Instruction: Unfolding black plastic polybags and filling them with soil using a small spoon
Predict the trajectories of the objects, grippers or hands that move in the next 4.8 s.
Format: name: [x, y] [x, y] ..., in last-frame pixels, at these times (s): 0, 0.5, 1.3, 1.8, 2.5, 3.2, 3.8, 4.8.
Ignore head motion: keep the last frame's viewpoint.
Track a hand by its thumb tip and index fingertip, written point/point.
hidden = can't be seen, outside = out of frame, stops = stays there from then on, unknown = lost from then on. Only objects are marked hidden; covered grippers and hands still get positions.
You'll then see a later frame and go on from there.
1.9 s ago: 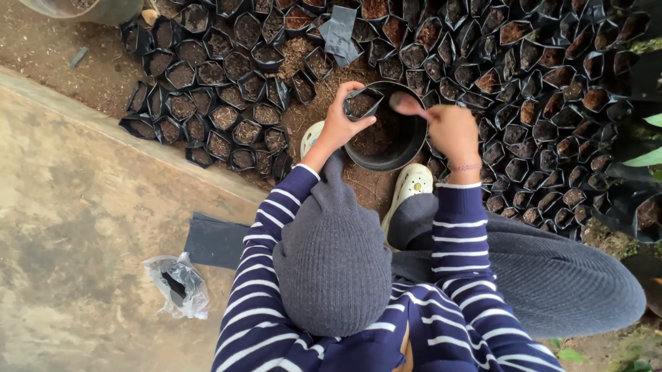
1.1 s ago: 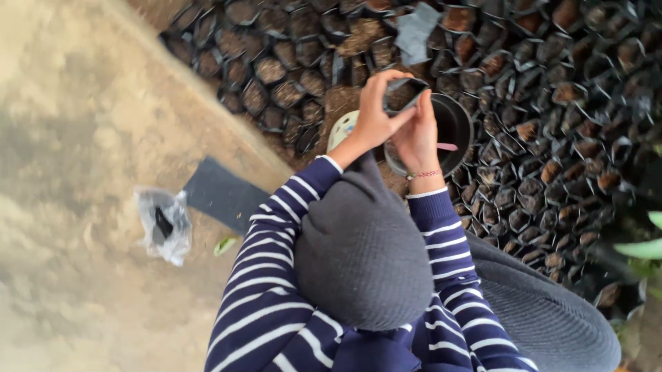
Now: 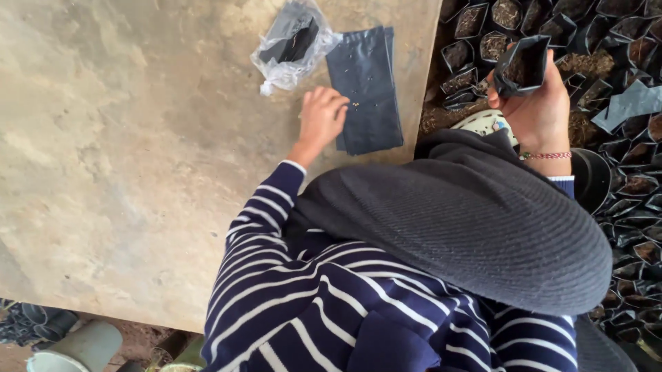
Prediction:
soil-filled black polybag: [522, 66] [529, 65] [594, 90] [646, 168] outside [625, 158] [599, 136] [575, 126]
pink spoon: [545, 207] [545, 207] [545, 207] [545, 207] [545, 207] [545, 207] [529, 183] [528, 184]
left hand: [346, 106]/[348, 102] [355, 101]/[351, 110] [514, 75]/[503, 84] outside outside [646, 125]/[634, 154] [613, 115]/[623, 129] [600, 108]/[593, 130]
right hand: [546, 50]/[505, 53] [555, 50]/[517, 48] [625, 88]/[591, 67] outside outside [659, 170]/[658, 149] [537, 190]/[536, 190] [532, 192]/[523, 193]

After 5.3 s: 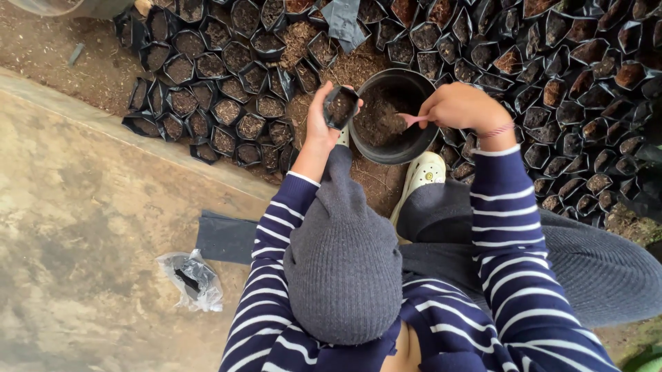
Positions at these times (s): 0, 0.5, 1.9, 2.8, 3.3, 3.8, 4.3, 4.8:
soil-filled black polybag: [340, 106] [348, 108] [343, 106] [344, 106] [338, 110] [331, 110] [328, 106] [305, 113]
pink spoon: [412, 119] [356, 96] [399, 132] [360, 104] [358, 110] [396, 95] [392, 117] [392, 117]
left hand: [329, 82]/[351, 89] [339, 87]/[362, 94] [333, 84]/[353, 93] [330, 85]/[348, 96] [329, 87]/[340, 94] [320, 87]/[336, 96] [317, 88]/[327, 90] [310, 105]/[306, 103]
right hand: [430, 118]/[420, 127] [391, 92]/[380, 99] [414, 125]/[408, 135] [388, 106]/[390, 114] [375, 113]/[382, 123] [409, 102]/[408, 107] [337, 111]/[344, 100] [314, 111]/[310, 96]

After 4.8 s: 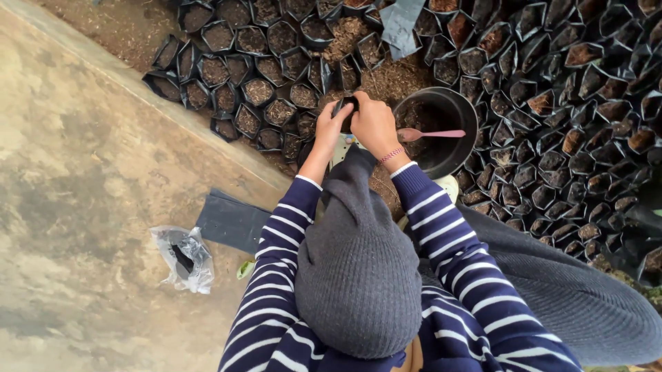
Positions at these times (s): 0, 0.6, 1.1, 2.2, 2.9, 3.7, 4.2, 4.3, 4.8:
soil-filled black polybag: [345, 112] [338, 105] [338, 102] [358, 82] hidden hidden hidden hidden hidden
empty black polybag: [401, 23] [401, 23] [401, 23] [416, 20] [454, 82] [384, 41] [465, 84] [497, 98] [567, 107]
flat folded black polybag: [402, 44] [402, 44] [402, 44] [421, 34] [452, 65] [409, 15] stops
left hand: [351, 104]/[346, 101] [326, 105]/[324, 103] [327, 101]/[319, 93] [365, 76]/[361, 69] [472, 70]/[464, 45] [368, 48]/[367, 50] [503, 84]/[497, 86] [540, 102]/[541, 104] [603, 130]/[597, 137]
right hand: [358, 112]/[357, 96] [351, 99]/[348, 93] [353, 100]/[355, 92] [434, 39]/[435, 23] [488, 103]/[489, 86] [439, 40]/[437, 24] [499, 95]/[502, 86] [534, 109]/[538, 102] [603, 139]/[600, 133]

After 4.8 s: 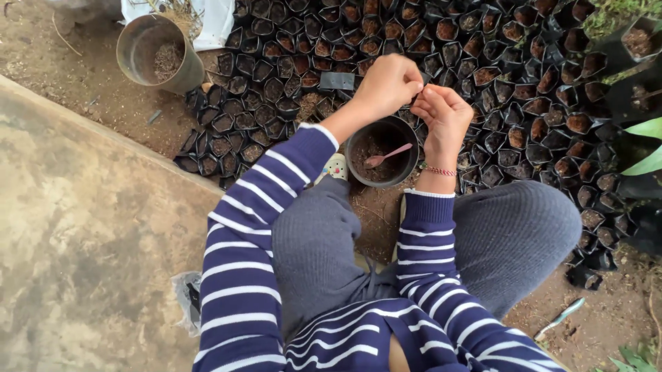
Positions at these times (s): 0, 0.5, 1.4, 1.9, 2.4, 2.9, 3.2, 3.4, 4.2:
empty black polybag: [419, 88] [407, 87] [393, 102] [382, 87] [389, 80] [392, 83] [390, 80] [390, 80] [382, 100]
left hand: [418, 82]/[422, 89] [414, 95]/[417, 96] [389, 98]/[388, 104] [365, 83]/[360, 89] [378, 87]/[371, 88] [368, 90]/[370, 87] [372, 84]/[367, 82] [375, 85]/[373, 86] [374, 98]/[378, 98]
right hand: [425, 89]/[425, 87] [418, 91]/[417, 93] [394, 100]/[394, 99] [402, 102]/[398, 103] [403, 98]/[403, 100] [412, 100]/[414, 101] [400, 101]/[409, 97] [396, 99]/[406, 94] [394, 99]/[398, 95]

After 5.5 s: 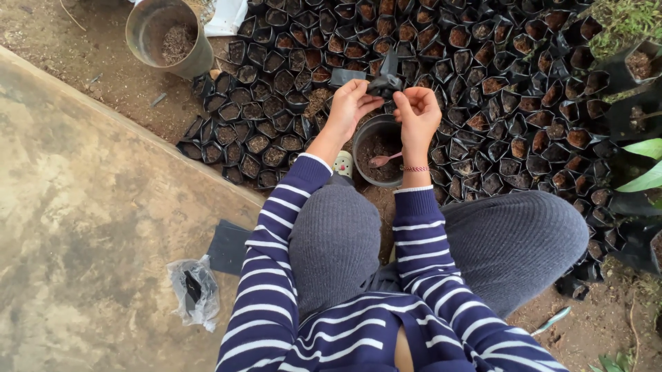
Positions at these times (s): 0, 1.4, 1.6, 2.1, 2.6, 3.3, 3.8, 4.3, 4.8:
empty black polybag: [386, 81] [376, 92] [369, 81] [351, 89] [347, 93] [357, 102] [352, 107] [359, 113] [363, 115]
left hand: [366, 80]/[373, 87] [358, 101]/[353, 100] [356, 97]/[350, 97] [336, 102]/[339, 95] [341, 104]/[339, 100] [348, 104]/[350, 98] [337, 103]/[337, 103] [345, 120]/[356, 107] [358, 120]/[352, 87]
right hand: [396, 93]/[407, 91] [394, 93]/[394, 97] [367, 97]/[383, 81] [367, 100]/[367, 78] [358, 98]/[357, 86] [370, 101]/[363, 97] [368, 113]/[365, 103] [368, 115]/[368, 105] [375, 113]/[378, 109]

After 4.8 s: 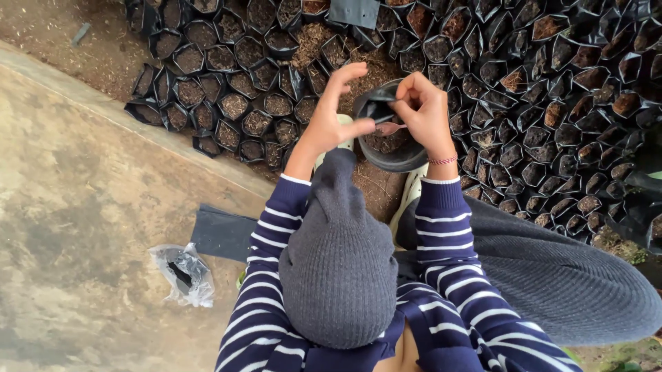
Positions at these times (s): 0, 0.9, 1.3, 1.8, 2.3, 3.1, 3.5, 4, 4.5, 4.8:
empty black polybag: [379, 105] [387, 109] [424, 113] [445, 142] [439, 164] [434, 152] [429, 114] [430, 102] [404, 88] [393, 83]
left hand: [374, 124]/[367, 72] [397, 135]/[393, 83] [445, 117]/[433, 94] [452, 154]/[450, 123] [436, 202]/[460, 141] [437, 183]/[457, 129] [446, 149]/[446, 98] [449, 145]/[447, 80] [426, 109]/[412, 68] [416, 102]/[401, 63]
right hand: [394, 101]/[401, 101] [425, 103]/[429, 94] [444, 142]/[439, 133] [452, 178]/[449, 183] [451, 196]/[443, 195] [446, 177]/[442, 181] [496, 128]/[488, 116] [411, 121]/[416, 118] [422, 106]/[421, 106] [408, 121]/[404, 116]

